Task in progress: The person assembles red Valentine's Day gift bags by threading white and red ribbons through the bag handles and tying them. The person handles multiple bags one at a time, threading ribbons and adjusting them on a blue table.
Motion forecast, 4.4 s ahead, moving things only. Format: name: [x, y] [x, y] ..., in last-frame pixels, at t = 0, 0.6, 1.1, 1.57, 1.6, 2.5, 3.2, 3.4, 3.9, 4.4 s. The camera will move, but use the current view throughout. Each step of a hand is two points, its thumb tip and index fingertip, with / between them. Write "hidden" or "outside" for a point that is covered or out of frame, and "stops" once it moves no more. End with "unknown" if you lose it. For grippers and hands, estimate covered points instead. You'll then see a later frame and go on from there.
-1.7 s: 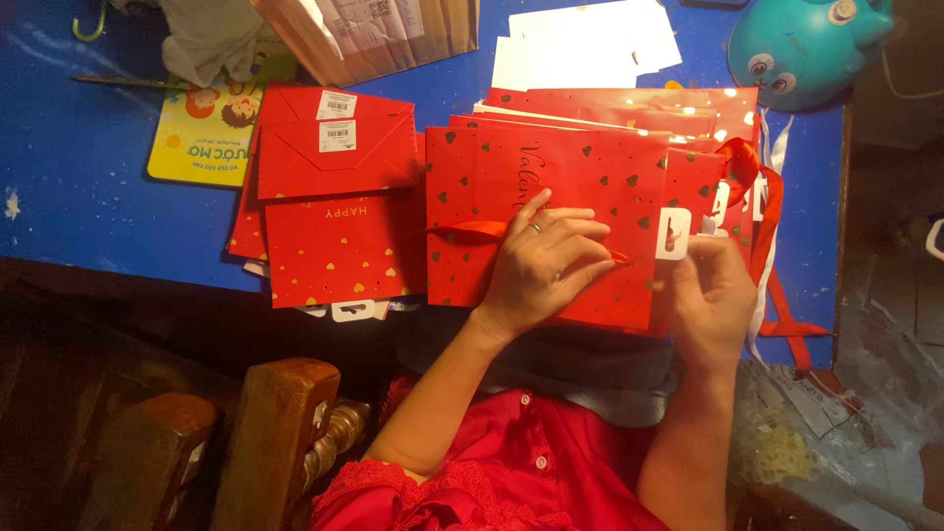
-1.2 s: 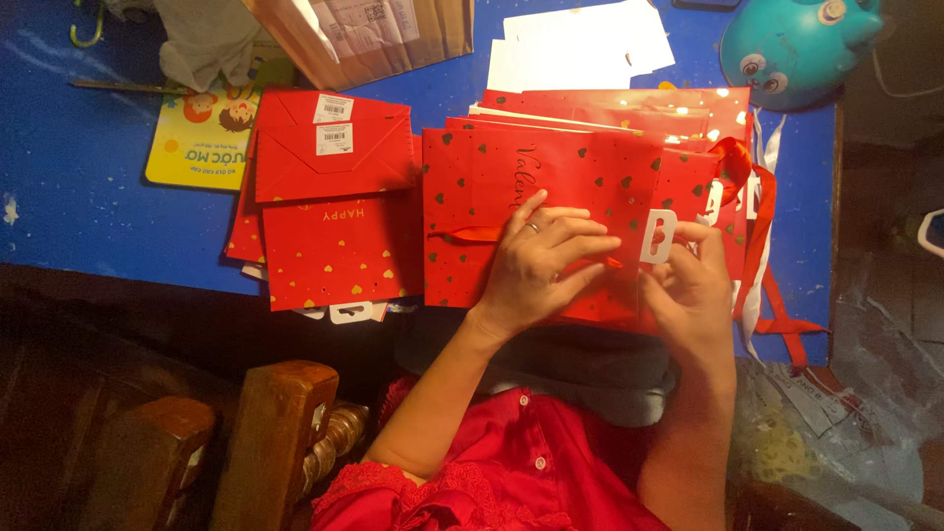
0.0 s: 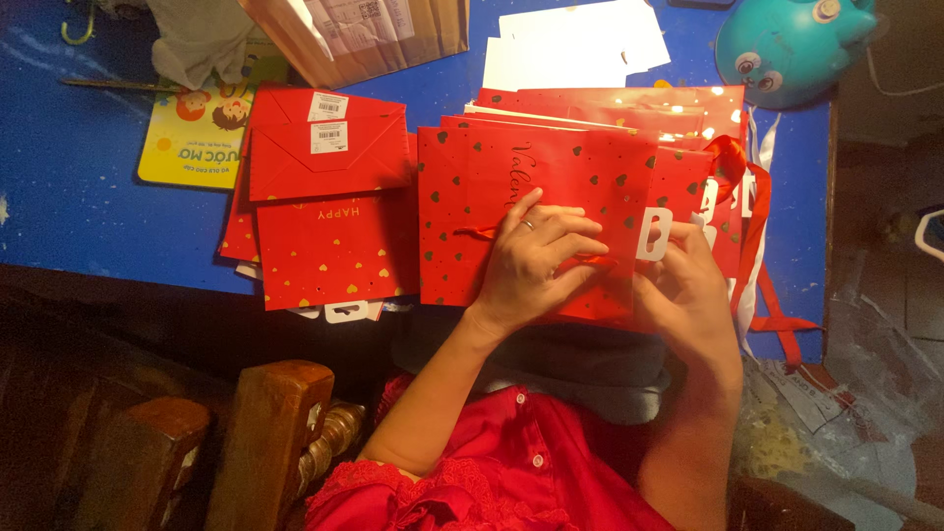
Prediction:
red ribbon: [587, 261] [590, 259] [599, 259] [606, 258] [606, 259] [599, 259] [630, 268] [638, 270] [639, 273] [646, 281]
right hand: [632, 271]/[627, 243] [636, 267]/[635, 239] [631, 272]/[623, 245] [648, 259]/[649, 250] [650, 255]/[653, 249] [646, 254]/[653, 254] [634, 277]/[628, 245] [641, 268]/[637, 245] [637, 290]/[627, 248] [633, 287]/[630, 242]

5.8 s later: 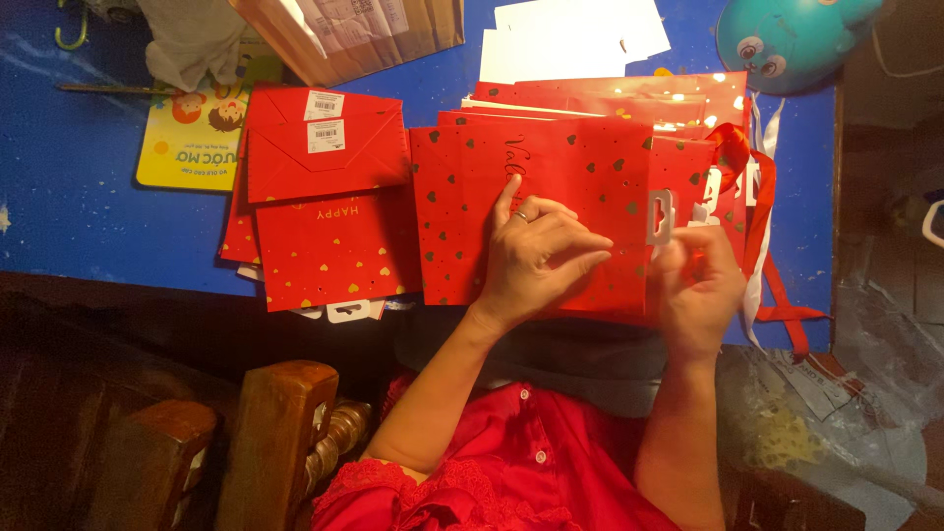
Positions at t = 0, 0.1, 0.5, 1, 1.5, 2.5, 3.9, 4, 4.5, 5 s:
red ribbon: [656, 261] [667, 258] [628, 223] [592, 242] [777, 224] [770, 279] hidden hidden hidden hidden
white ribbon: hidden hidden hidden hidden hidden hidden [620, 225] [616, 222] [595, 212] [578, 217]
left hand: [607, 258]/[603, 247] [607, 256]/[604, 246] [621, 259]/[624, 232] [526, 199]/[534, 206] [833, 97]/[838, 58] [593, 296]/[605, 280] [615, 247]/[602, 240] [611, 237]/[597, 237] [610, 239]/[601, 198] [589, 223]/[586, 204]
right hand: [673, 236]/[670, 242] [696, 231]/[690, 236] [643, 252]/[641, 234] [683, 287]/[664, 273] [771, 319]/[784, 300] [663, 265]/[688, 226] [646, 250]/[648, 214] [645, 247]/[649, 213] [658, 231]/[662, 194] [599, 216]/[607, 207]

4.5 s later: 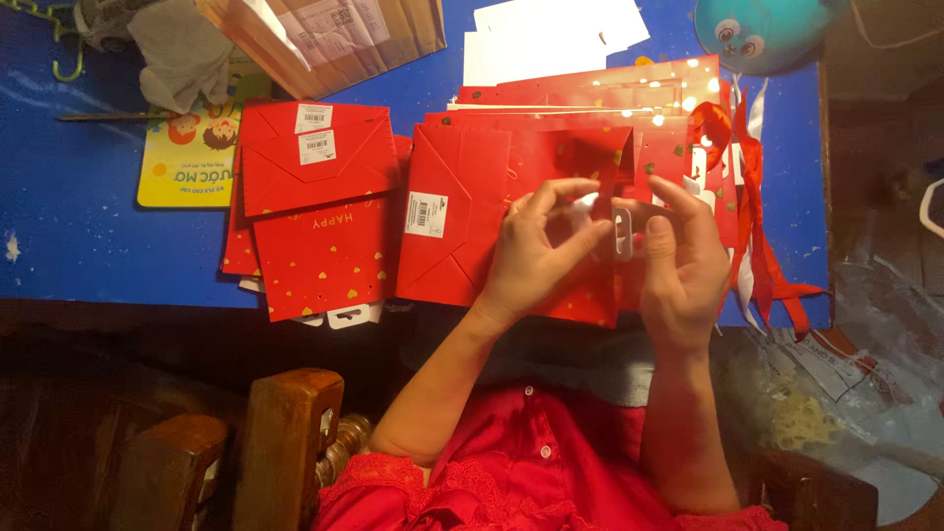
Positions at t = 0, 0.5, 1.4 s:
white ribbon: [586, 204] [570, 210] [596, 241]
left hand: [602, 229]/[590, 190] [580, 214]/[576, 196] [597, 214]/[584, 203]
right hand: [649, 217]/[651, 181] [591, 207]/[598, 198] [608, 197]/[609, 187]

